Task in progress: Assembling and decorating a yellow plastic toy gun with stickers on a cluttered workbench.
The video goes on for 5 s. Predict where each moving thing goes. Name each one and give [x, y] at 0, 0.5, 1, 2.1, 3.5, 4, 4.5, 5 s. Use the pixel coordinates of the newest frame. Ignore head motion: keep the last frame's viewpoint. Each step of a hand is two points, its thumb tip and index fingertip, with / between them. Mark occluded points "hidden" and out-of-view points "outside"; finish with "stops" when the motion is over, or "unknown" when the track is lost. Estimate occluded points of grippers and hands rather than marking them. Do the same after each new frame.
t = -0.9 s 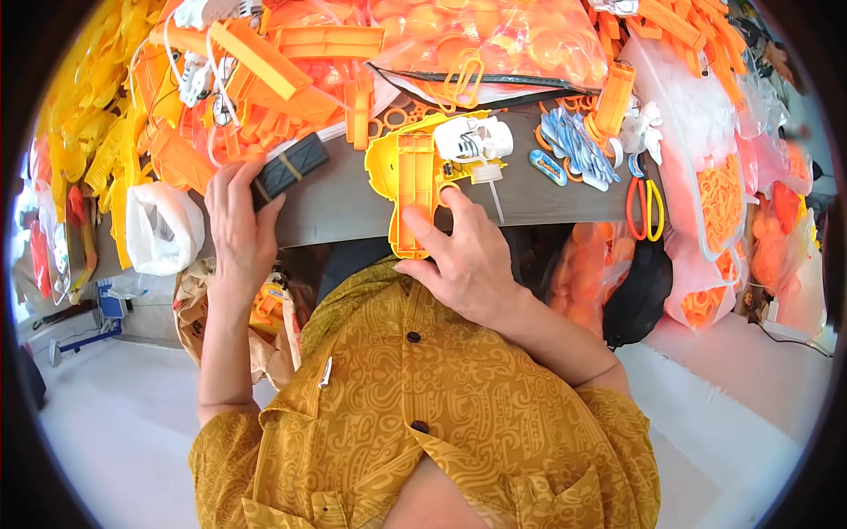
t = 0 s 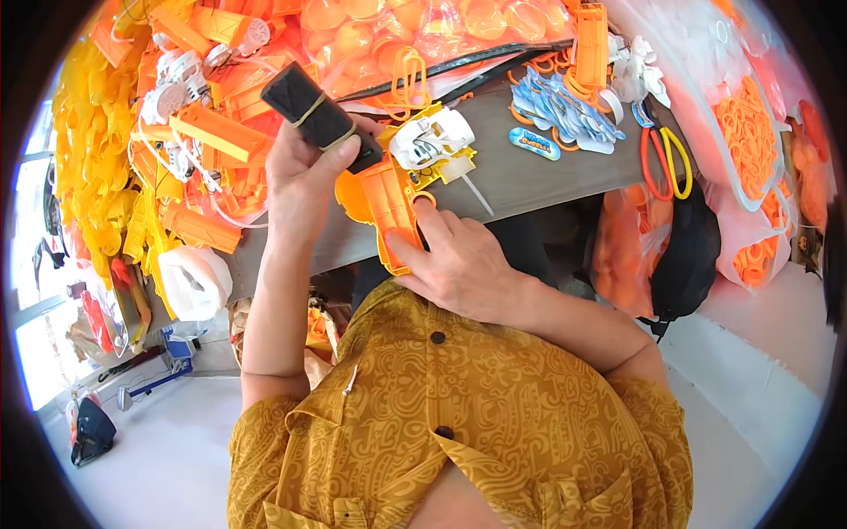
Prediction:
black battery pack with rubber band: [322, 116] [268, 151] [276, 262] [267, 240] stops
yellow toy gun half with orange and white inner parts: [393, 185] [369, 193] [366, 184] [380, 174] stops
yellow vented toy gun shell half: hidden hidden hidden hidden hidden [115, 217] [175, 237] [392, 231]
left hand: [358, 144]/[349, 113] [291, 163]/[286, 130] [281, 279]/[275, 237] [169, 199]/[141, 185] [141, 224]/[132, 231] [110, 245]/[106, 252] [157, 285]/[128, 260] [382, 275]/[357, 182]
right hand: [410, 275]/[396, 233] [399, 276]/[391, 243] [387, 283]/[377, 232] [434, 217]/[412, 196] unknown

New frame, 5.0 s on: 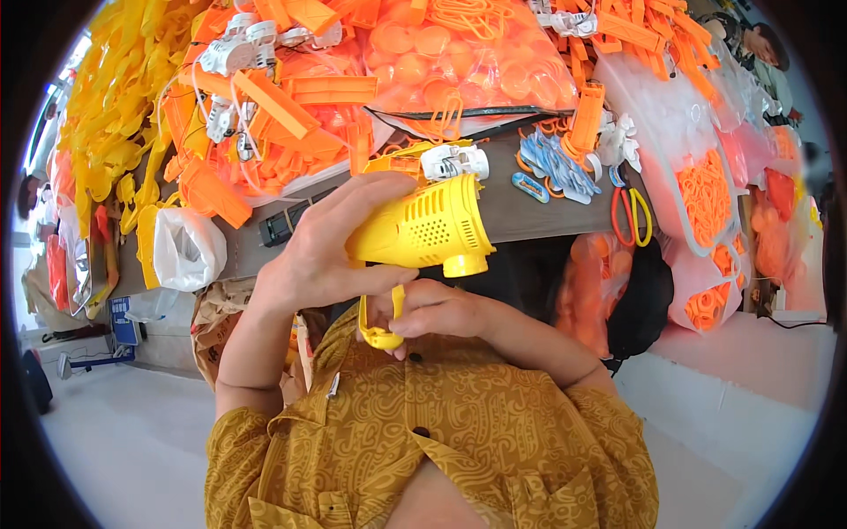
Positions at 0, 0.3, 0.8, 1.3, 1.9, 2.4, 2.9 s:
yellow toy gun half with orange and white inner parts: [417, 165] [417, 165] [417, 165] [417, 165] [398, 240] [399, 244] [427, 266]
yellow vented toy gun shell half: [413, 231] [406, 184] [416, 187] [428, 191] [428, 193] [428, 194] [413, 231]
left hand: [402, 266]/[406, 179] [398, 217]/[390, 152] [407, 223]/[399, 156] [414, 224]/[419, 158] [418, 232]/[422, 164] [417, 238]/[419, 166] [395, 301]/[397, 204]
right hand: [391, 327]/[357, 316] [495, 211]/[496, 188] [489, 219]/[498, 181] [488, 219]/[493, 185] [483, 227]/[486, 196] [459, 215]/[475, 181] [464, 261]/[498, 166]

